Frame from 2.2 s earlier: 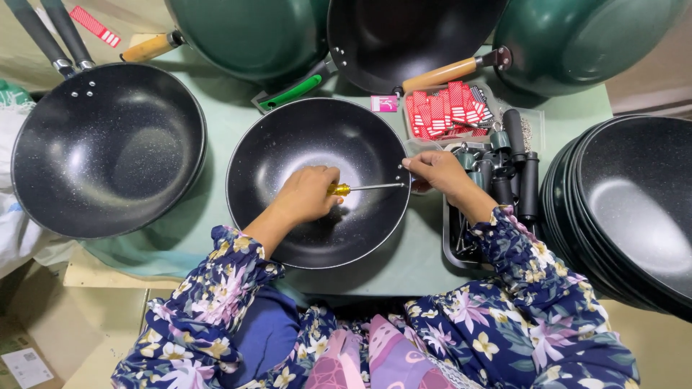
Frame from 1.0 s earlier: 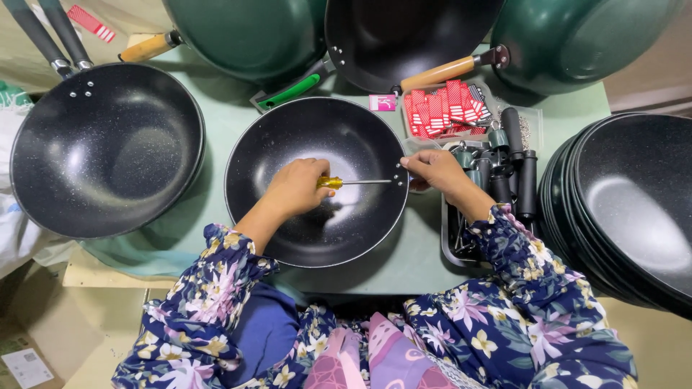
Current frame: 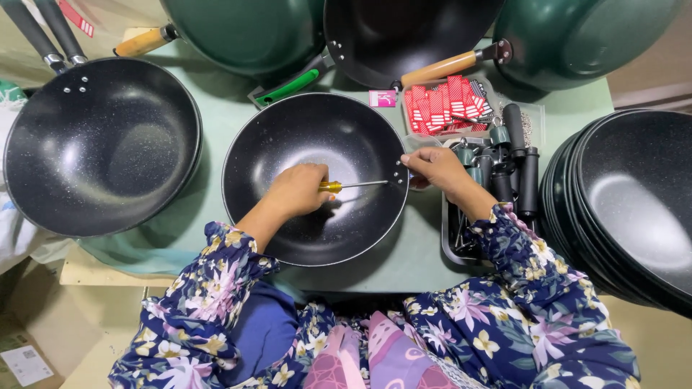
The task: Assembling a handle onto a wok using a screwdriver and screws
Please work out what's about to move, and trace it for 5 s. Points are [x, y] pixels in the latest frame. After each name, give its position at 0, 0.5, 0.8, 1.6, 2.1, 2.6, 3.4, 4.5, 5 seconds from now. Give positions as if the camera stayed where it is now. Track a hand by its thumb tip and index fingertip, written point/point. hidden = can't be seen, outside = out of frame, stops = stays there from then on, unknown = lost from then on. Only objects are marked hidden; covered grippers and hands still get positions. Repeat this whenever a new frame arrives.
left hand: [326, 195]/[321, 185] [330, 194]/[323, 181] [330, 194]/[324, 181] [331, 189]/[324, 178] [333, 190]/[326, 178] [335, 188]/[326, 176] stops

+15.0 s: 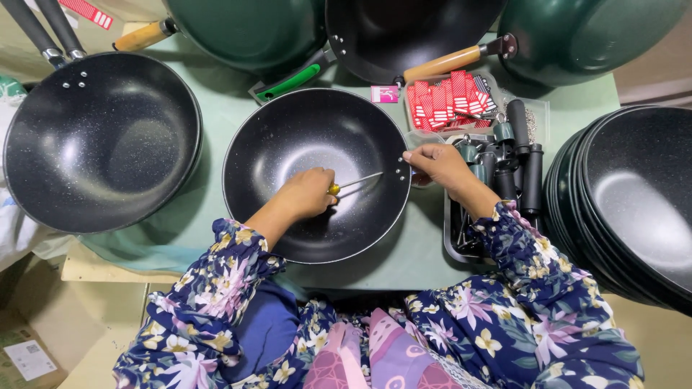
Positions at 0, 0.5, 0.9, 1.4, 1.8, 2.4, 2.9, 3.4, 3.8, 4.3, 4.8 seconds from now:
yellow-handled screwdriver: [336, 188] [342, 184] [341, 175] [349, 165] [390, 165] [473, 182] [453, 185] [452, 188] [450, 190] [447, 194] [442, 201]
black cylindrical wok handle: hidden hidden hidden hidden hidden hidden hidden hidden hidden [507, 177] [433, 165]
left hand: [331, 200]/[327, 187] [335, 194]/[332, 182] [335, 185]/[334, 174] [350, 177]/[346, 167] [387, 178]/[382, 167] [446, 206]/[437, 184] [434, 206]/[428, 188] [434, 205]/[428, 183] [458, 194]/[456, 174] [473, 200]/[478, 179] [428, 205]/[419, 166]
right hand: [406, 155]/[408, 163] [406, 155]/[408, 163] [405, 155]/[407, 163] [408, 152]/[410, 156] [424, 145]/[418, 142] [448, 167]/[446, 171] [444, 182]/[444, 170] [475, 157]/[465, 148] [501, 151]/[493, 142] [497, 171]/[501, 156] [425, 153]/[429, 117]

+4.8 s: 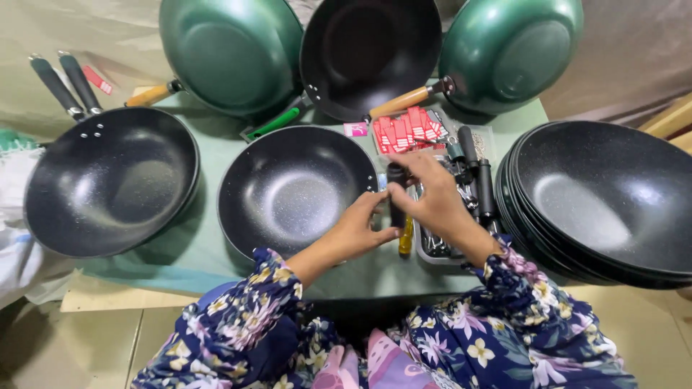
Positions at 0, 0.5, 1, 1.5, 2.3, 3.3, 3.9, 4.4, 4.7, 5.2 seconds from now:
black cylindrical wok handle: [397, 196] [352, 196] [338, 186] [333, 190] [334, 194] [326, 204] [335, 184] [337, 186] [337, 192] [337, 196]
left hand: [397, 233]/[386, 196] [347, 205]/[353, 185] [334, 198]/[332, 178] [332, 196]/[314, 156] [341, 202]/[335, 179] [335, 217]/[329, 211] [330, 207]/[323, 195] [331, 195]/[324, 187] [340, 204]/[335, 179] [342, 205]/[339, 182]
right hand: [387, 186]/[386, 153] [346, 212]/[343, 177] [348, 200]/[347, 173] [348, 217]/[344, 195] [339, 219]/[338, 202] [324, 218]/[323, 189] [345, 184]/[351, 162] [346, 193]/[345, 164] [352, 207]/[339, 184] [341, 216]/[335, 199]

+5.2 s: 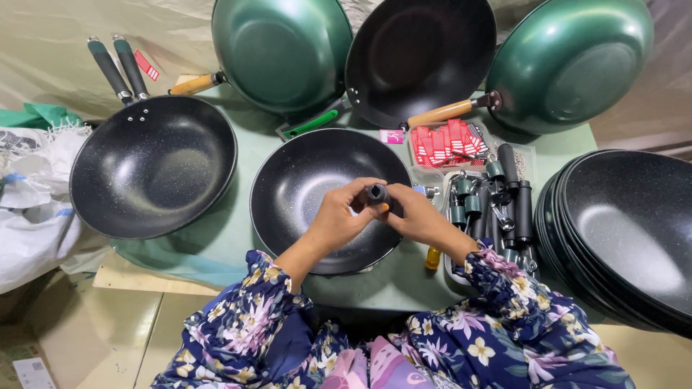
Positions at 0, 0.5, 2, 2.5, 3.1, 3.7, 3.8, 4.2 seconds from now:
black cylindrical wok handle: [381, 198] [372, 194] [477, 188] [471, 190] [461, 211] [451, 213] stops
left hand: [387, 207]/[386, 183] [378, 194]/[372, 184] [429, 219]/[432, 186] [427, 214]/[425, 195] [425, 221]/[423, 204] stops
right hand: [381, 218]/[377, 200] [375, 224]/[372, 204] [476, 202]/[471, 180] [468, 206]/[462, 180] [462, 223]/[457, 202] [445, 225]/[440, 206] [445, 226]/[440, 206] [452, 225]/[445, 207]

